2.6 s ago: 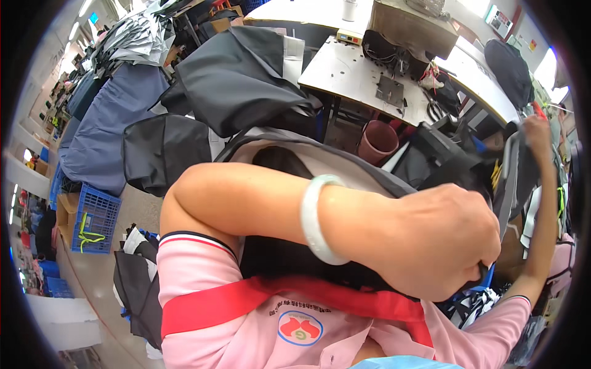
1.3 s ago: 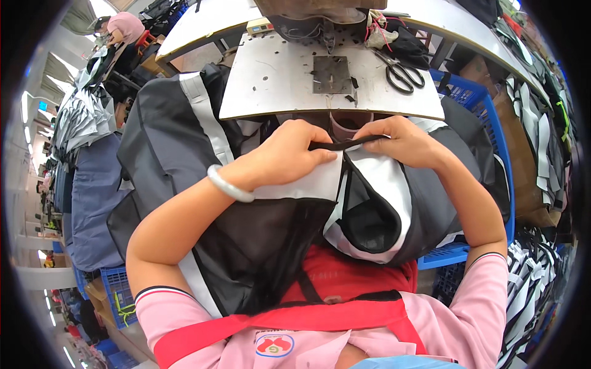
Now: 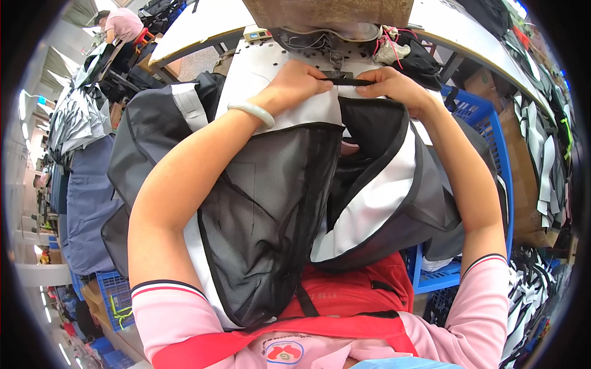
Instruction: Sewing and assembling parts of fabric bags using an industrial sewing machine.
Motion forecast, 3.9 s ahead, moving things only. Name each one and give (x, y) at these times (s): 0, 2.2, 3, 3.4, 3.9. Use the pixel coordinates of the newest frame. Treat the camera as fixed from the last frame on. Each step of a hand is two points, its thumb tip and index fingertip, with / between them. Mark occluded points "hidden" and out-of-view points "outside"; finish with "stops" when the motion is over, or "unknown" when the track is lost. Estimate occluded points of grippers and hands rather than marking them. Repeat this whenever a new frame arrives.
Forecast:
black fabric bag with white trim: (397, 184) (520, 235) (471, 231) (462, 241) (462, 251)
black fabric bag with white trim: (268, 208) (252, 225) (247, 233) (253, 225) (267, 248)
left hand: (331, 86)/(324, 83) (280, 115)/(273, 115) (272, 119)/(264, 124) (283, 124)/(274, 128) (339, 140)/(329, 135)

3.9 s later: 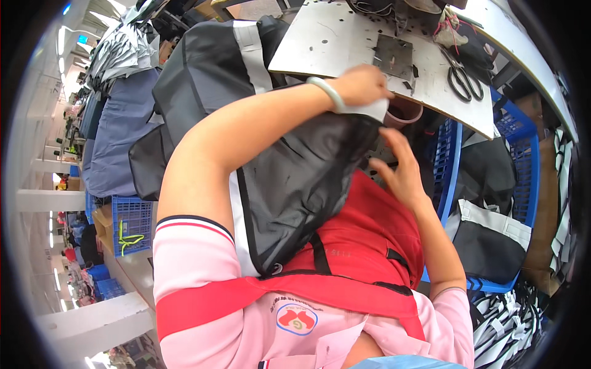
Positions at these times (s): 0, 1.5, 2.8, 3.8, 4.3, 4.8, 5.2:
black fabric bag with white trim: (295, 184) (282, 221) (297, 167) (341, 144) (357, 133) (363, 118) (367, 115)
left hand: (390, 96)/(381, 91) (318, 160)/(331, 149) (242, 184)/(246, 167) (321, 41)/(325, 40) (386, 75)/(384, 75) (392, 50)/(388, 52) (391, 42)/(388, 44)
right hand: (377, 159)/(384, 133) (318, 244)/(311, 241) (326, 232)/(306, 214) (416, 125)/(417, 127) (406, 95)/(406, 98) (407, 63)/(406, 67) (408, 53)/(406, 57)

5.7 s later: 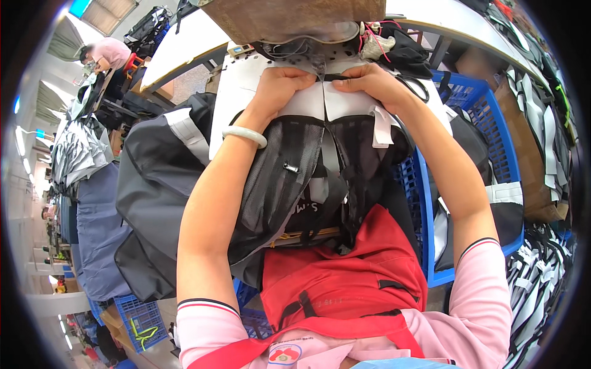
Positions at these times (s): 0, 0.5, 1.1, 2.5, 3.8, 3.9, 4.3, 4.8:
black fabric bag with white trim: (314, 166) (309, 231) (324, 229) (341, 262) (427, 234) (421, 227) (414, 236) (415, 260)
black fabric bag with white trim: (162, 175) (162, 175) (162, 175) (205, 229) (290, 264) (289, 263) (283, 271) (269, 290)
left hand: (312, 79)/(311, 78) (376, 182)/(375, 177) (294, 257)/(278, 242) (163, 272)/(160, 260) (366, 244)/(356, 224) (361, 248)/(356, 228) (362, 262)/(364, 266) (319, 293)/(306, 285)
right hand: (334, 86)/(333, 87) (437, 195)/(394, 174) (418, 216)/(408, 208) (334, 301)/(343, 298) (448, 216)/(462, 203) (444, 211)/(455, 198) (399, 235)/(405, 219) (367, 253)/(370, 228)

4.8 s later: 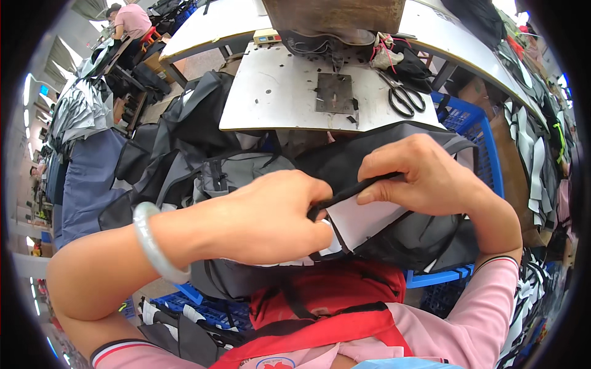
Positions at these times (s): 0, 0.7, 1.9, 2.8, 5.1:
black fabric bag with white trim: (406, 212) (403, 180) (397, 135) (399, 131) (524, 123)
black fabric bag with white trim: (259, 254) (272, 211) (286, 177) (286, 172) (288, 242)
left hand: (320, 234)/(306, 229) (344, 176)/(341, 180) (329, 86)/(330, 88) (315, 71)/(318, 73) (314, 190)/(314, 191)
right hand: (366, 200)/(368, 182) (378, 155)/(381, 150) (358, 88)/(364, 96) (368, 83)/(374, 92) (480, 70)/(482, 63)

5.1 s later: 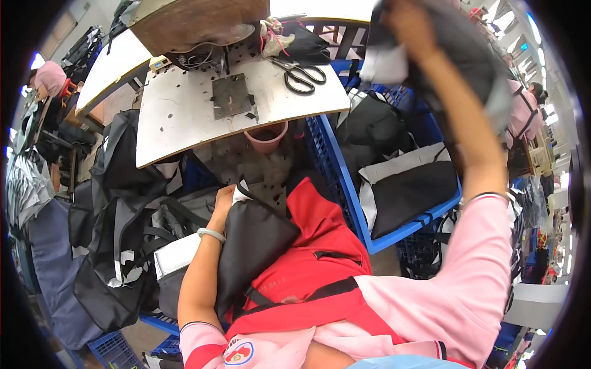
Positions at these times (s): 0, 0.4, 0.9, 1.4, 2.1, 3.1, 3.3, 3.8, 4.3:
black fabric bag with white trim: (443, 60) (399, 93) stops
black fabric bag with white trim: (235, 249) (236, 250) (231, 250) (217, 253) (206, 279) (236, 228) (247, 235) (266, 209) (254, 211)
left hand: (246, 192)/(248, 192) (247, 194)/(248, 194) (245, 180)/(247, 181) (153, 259)/(147, 253) (255, 281)/(262, 282) (308, 301)/(318, 295) (199, 244)/(204, 233) (208, 233)/(221, 230) (227, 241)/(226, 234)
right hand: (388, 23)/(391, 16) (331, 169)/(328, 168) (269, 225)/(269, 204) (276, 243)/(270, 233) (267, 205)/(258, 189) (335, 189)/(310, 189) (356, 178)/(333, 177) (369, 144)/(350, 140) (257, 245)/(241, 217)

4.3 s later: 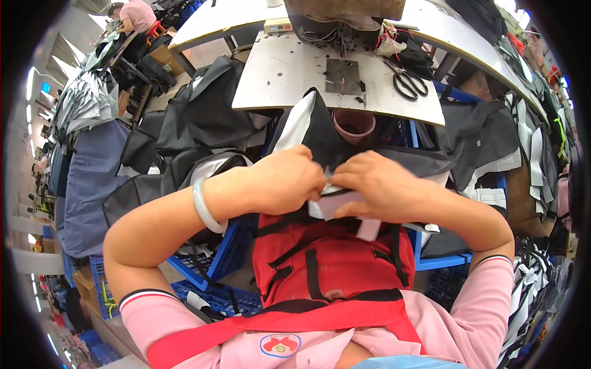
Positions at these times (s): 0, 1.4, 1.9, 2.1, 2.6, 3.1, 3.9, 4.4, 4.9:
black fabric bag with white trim: (351, 180) (353, 143) (351, 142) (352, 140) (350, 140) (348, 143) (351, 149) stops
left hand: (312, 201)/(311, 196) (340, 76)/(337, 73) (338, 71)/(333, 68) (337, 65)/(332, 61) (340, 65)/(336, 60) (339, 65)/(333, 59) (337, 80)/(332, 74) (346, 82)/(345, 87) (352, 80)/(351, 85)
right hand: (344, 213)/(336, 182) (363, 74)/(365, 76) (360, 68)/(361, 70) (358, 61)/(360, 67) (361, 60)/(362, 64) (363, 60)/(363, 61) (390, 73)/(390, 77) (370, 90)/(371, 91) (369, 87)/(370, 89)

